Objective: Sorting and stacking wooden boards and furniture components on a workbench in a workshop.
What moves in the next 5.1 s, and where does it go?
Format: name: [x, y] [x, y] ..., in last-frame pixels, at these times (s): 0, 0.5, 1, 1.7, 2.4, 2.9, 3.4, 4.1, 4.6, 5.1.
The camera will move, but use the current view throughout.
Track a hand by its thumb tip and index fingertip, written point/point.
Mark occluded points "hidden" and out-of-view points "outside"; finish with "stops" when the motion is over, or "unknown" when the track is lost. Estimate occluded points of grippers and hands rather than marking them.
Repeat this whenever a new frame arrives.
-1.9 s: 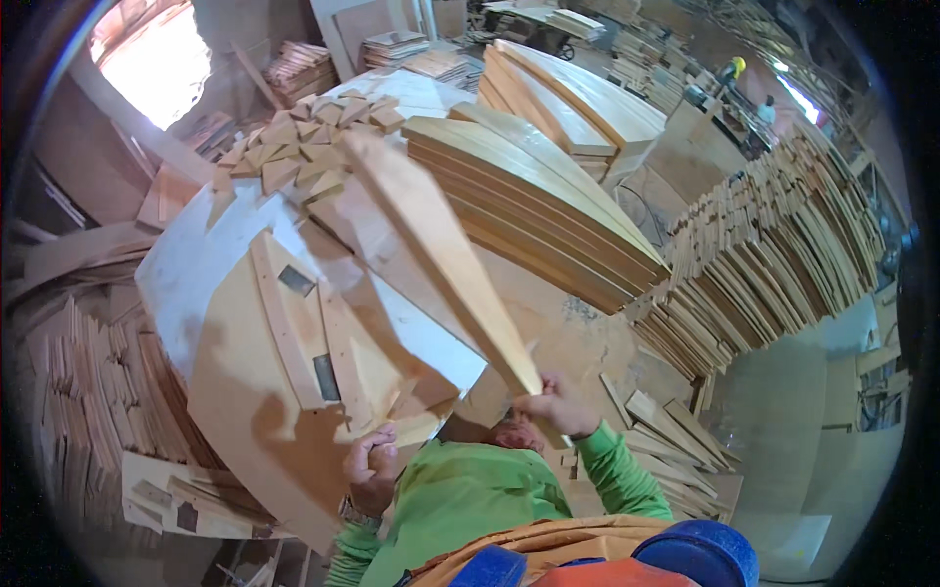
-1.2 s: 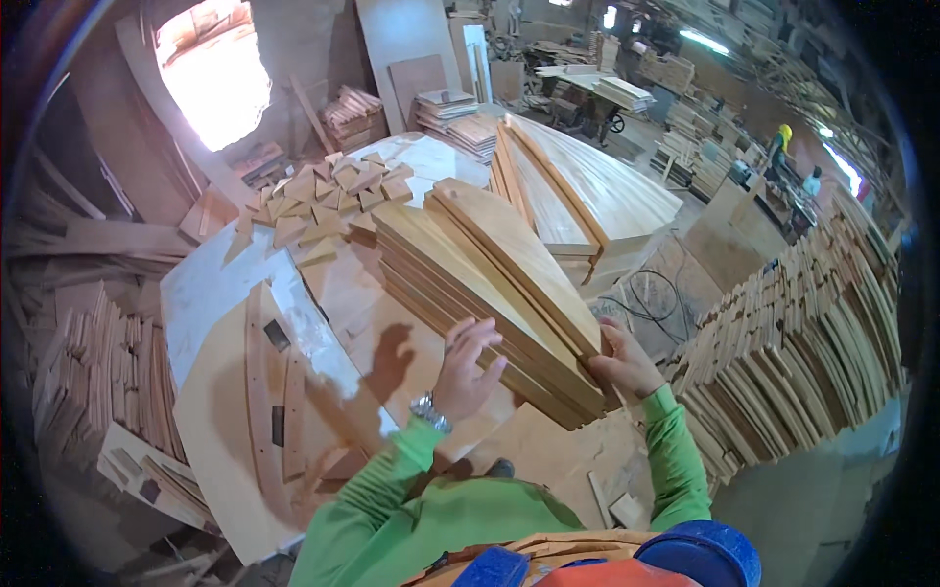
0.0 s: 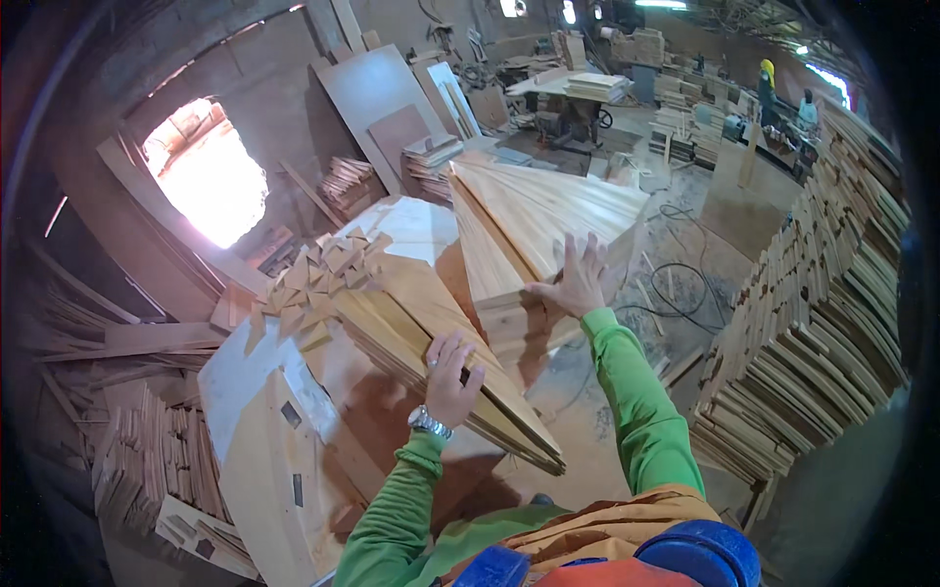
tapered wooden board: [521, 227] [536, 238] [603, 311] [370, 301] [308, 467] [299, 464] [297, 488] [299, 478] [305, 473] [355, 484]
plywood jig with guide rails: [282, 477] [282, 477] [282, 477] [282, 477] [282, 477] [230, 500] [227, 518] [234, 523] [237, 523] [278, 539]
left hand: [480, 369]/[470, 346] [486, 361]/[471, 330] [578, 333]/[594, 302] [165, 328]/[170, 297] [332, 508]/[304, 491] [317, 516]/[287, 488] [310, 540]/[284, 513] [311, 526]/[296, 511] [296, 501]/[280, 490] [359, 516]/[332, 508]
right hand: [533, 285]/[572, 237] [561, 312]/[587, 268] [632, 419]/[684, 357] [423, 512]/[456, 436] [326, 536]/[335, 526] [346, 542]/[346, 517] [362, 554]/[357, 546] [361, 556]/[354, 545] [367, 557]/[360, 548] outside/[425, 579]

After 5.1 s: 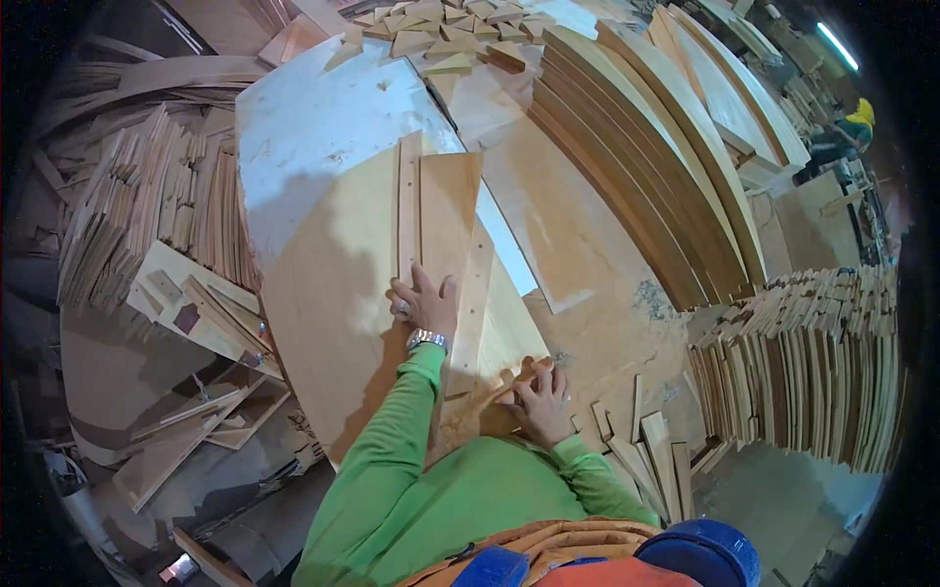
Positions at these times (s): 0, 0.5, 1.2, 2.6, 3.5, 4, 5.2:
tapered wooden board: [445, 242] [465, 234] [463, 225] [449, 172] [432, 144] [425, 130] [376, 175]
plywood jig with guide rails: [374, 293] [387, 285] [389, 273] [365, 219] [353, 197] [347, 180] [314, 244]
left hand: [452, 283]/[413, 265] [471, 275]/[433, 252] [466, 263]/[430, 241] [458, 217]/[411, 188] [447, 188]/[401, 163] [434, 167]/[392, 144] [397, 332]/[350, 299]
right hand: [511, 407]/[515, 386] [528, 393]/[530, 379] [524, 384]/[527, 365] [507, 329]/[506, 309] [491, 292]/[488, 275] [475, 260]/[471, 242] [360, 300]/[383, 311]

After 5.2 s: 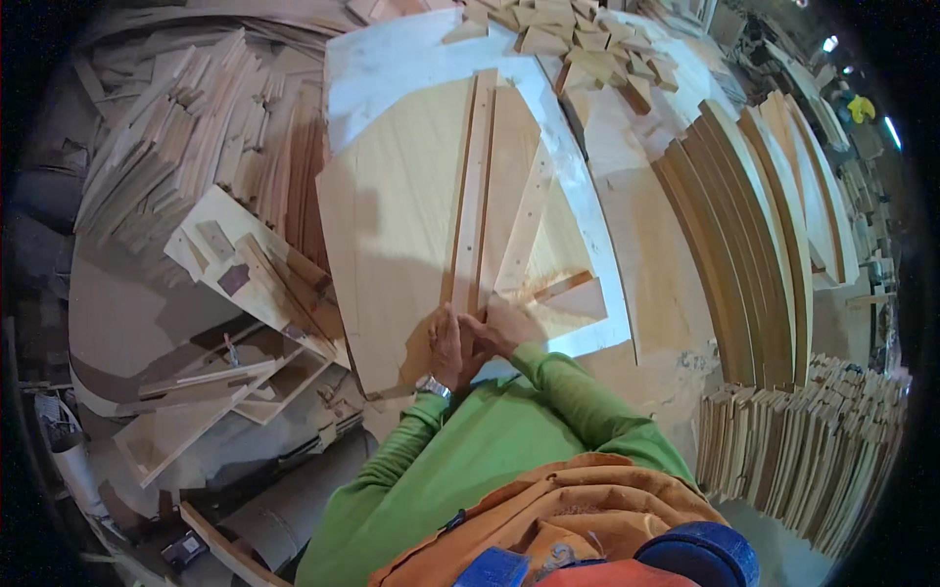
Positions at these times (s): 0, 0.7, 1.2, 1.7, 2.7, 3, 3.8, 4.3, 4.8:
tapered wooden board: [505, 183] [523, 184] [631, 199] [778, 228] [768, 236] [757, 232] [769, 219] stops
tapered wooden board: hidden hidden hidden [824, 204] [824, 204] [824, 204] [827, 212] [867, 311] [844, 194]
plywood jig with guide rails: [426, 242] [423, 230] [427, 214] stops
left hand: [490, 350]/[448, 306] [475, 335]/[457, 299] [647, 316]/[639, 273] [783, 315]/[756, 259] [786, 302]/[760, 270] [755, 297]/[756, 285] [771, 293]/[744, 264] [864, 339]/[888, 317] unknown
right hand: [471, 317]/[488, 330] [524, 284]/[523, 284] [609, 422]/[614, 389] [761, 385]/[752, 368] [781, 380]/[796, 343] [779, 385]/[796, 342] [835, 276]/[855, 273] unknown

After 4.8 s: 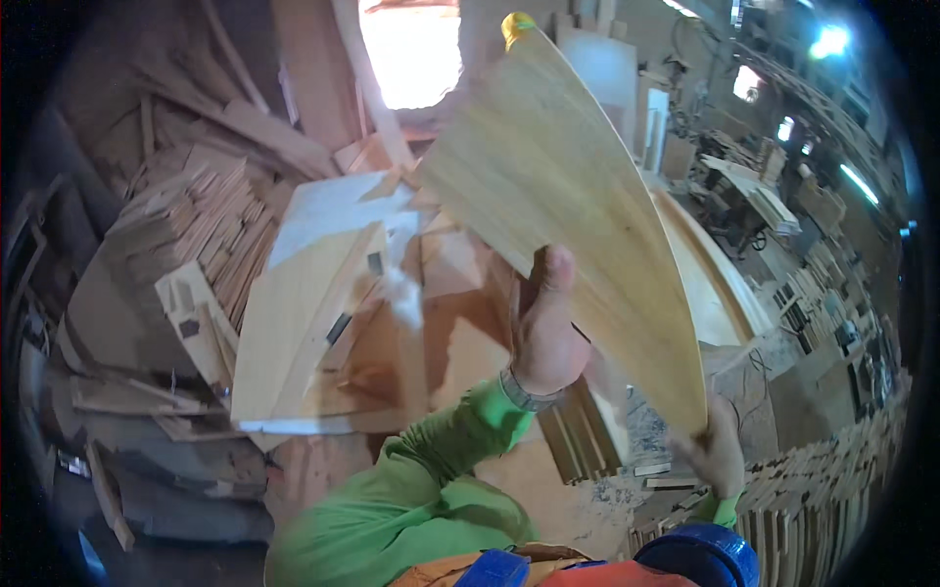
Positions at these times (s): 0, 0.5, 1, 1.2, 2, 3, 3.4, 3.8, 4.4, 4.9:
tapered wooden board: [580, 220] [391, 312] [360, 314] [354, 315] [343, 337] [349, 321] [348, 323] [359, 342] [407, 362] [416, 361]
plywood jig with guide rails: [311, 330] [311, 330] [311, 330] [311, 330] [299, 348] [294, 350] [295, 357] [297, 370] [327, 394] [334, 394]
left hand: [554, 254]/[579, 208] [363, 326]/[361, 319] [336, 347]/[334, 328] [335, 354]/[333, 326] [318, 387]/[315, 360] [335, 353]/[331, 331] [333, 363]/[330, 342] [337, 349]/[318, 333] [393, 390]/[363, 362] [400, 383]/[375, 358]
right hand: [671, 442]/[697, 383] [377, 433]/[386, 413] [321, 357]/[324, 353] [319, 358]/[327, 367] [357, 428]/[355, 415] [343, 426]/[348, 410] [343, 435]/[351, 421] [363, 455]/[357, 443] [392, 517]/[392, 501] [400, 515]/[405, 499]

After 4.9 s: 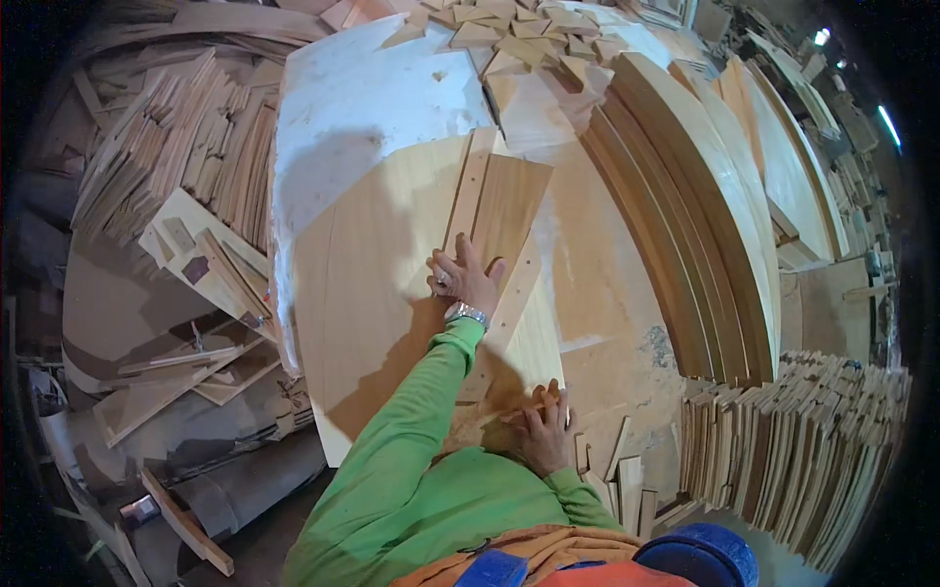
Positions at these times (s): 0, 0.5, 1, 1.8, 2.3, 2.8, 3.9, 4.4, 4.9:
tapered wooden board: [502, 227] [495, 205] [488, 173] [482, 148] [478, 135] [477, 132] [462, 101] [444, 128] [401, 177]
plywood jig with guide rails: [399, 286] [395, 258] [390, 220] [384, 197] [380, 186] [379, 180] [374, 154] [358, 174] [327, 225]
left hand: [498, 264]/[460, 236] [492, 242]/[461, 217] [484, 209]/[454, 187] [490, 192]/[447, 162] [486, 178]/[444, 151] [485, 176]/[444, 149] [476, 136]/[438, 116] [451, 171]/[414, 138] [394, 311]/[366, 277]
right hand: [521, 427]/[525, 408] [519, 405]/[523, 382] [510, 370]/[514, 347] [510, 342]/[511, 318] [505, 330]/[508, 301] [504, 327]/[507, 298] [489, 264]/[492, 243] [476, 285]/[476, 264] [451, 304]/[445, 291]

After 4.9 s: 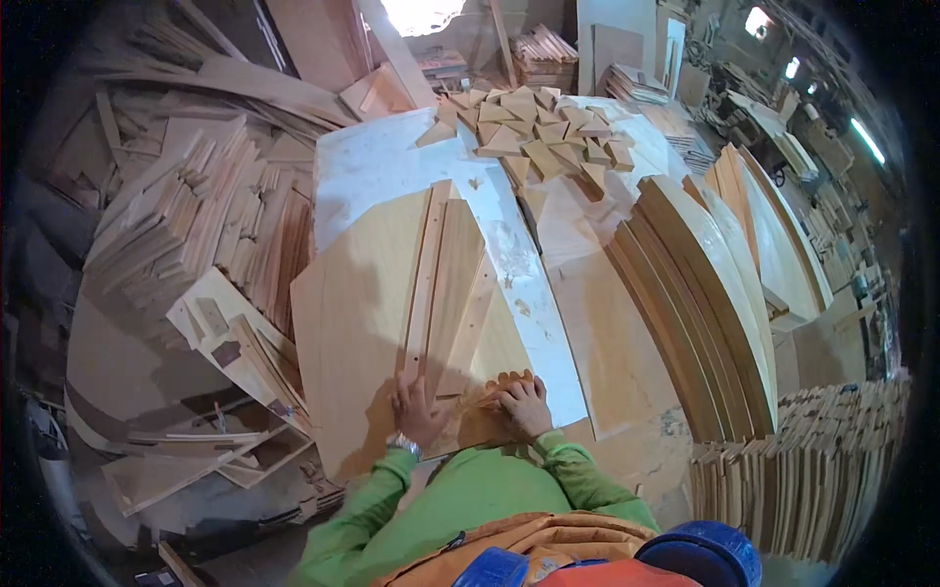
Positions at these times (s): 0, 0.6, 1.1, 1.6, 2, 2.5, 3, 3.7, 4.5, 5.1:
tapered wooden board: [455, 286] [455, 273] [464, 287] [659, 280] [772, 292] [756, 284] [756, 289] [755, 282] [754, 295] [754, 295]
tapered wooden board: hidden hidden hidden [795, 232] [795, 232] [795, 232] [795, 232] [795, 232] [789, 236] [844, 261]
plywood jig with guide rails: [389, 330] [387, 324] [387, 324] [389, 319] [401, 323] [415, 351] [430, 369] [440, 352] [464, 360] [447, 378]
left hand: [448, 411]/[421, 380] [427, 409]/[421, 404] [443, 411]/[433, 413] [414, 422]/[403, 401] [419, 412]/[404, 386] [437, 441]/[413, 420] [449, 452]/[429, 431] [441, 454]/[417, 432] [500, 497]/[485, 485] [550, 427]/[512, 406]
right hand: [503, 406]/[498, 394] [428, 422]/[428, 414] [429, 361]/[438, 362] [640, 431]/[638, 403] [789, 395]/[783, 376] [776, 378]/[778, 372] [775, 381]/[780, 368] [770, 381]/[779, 354] [820, 296]/[813, 305] [866, 329]/[870, 329]

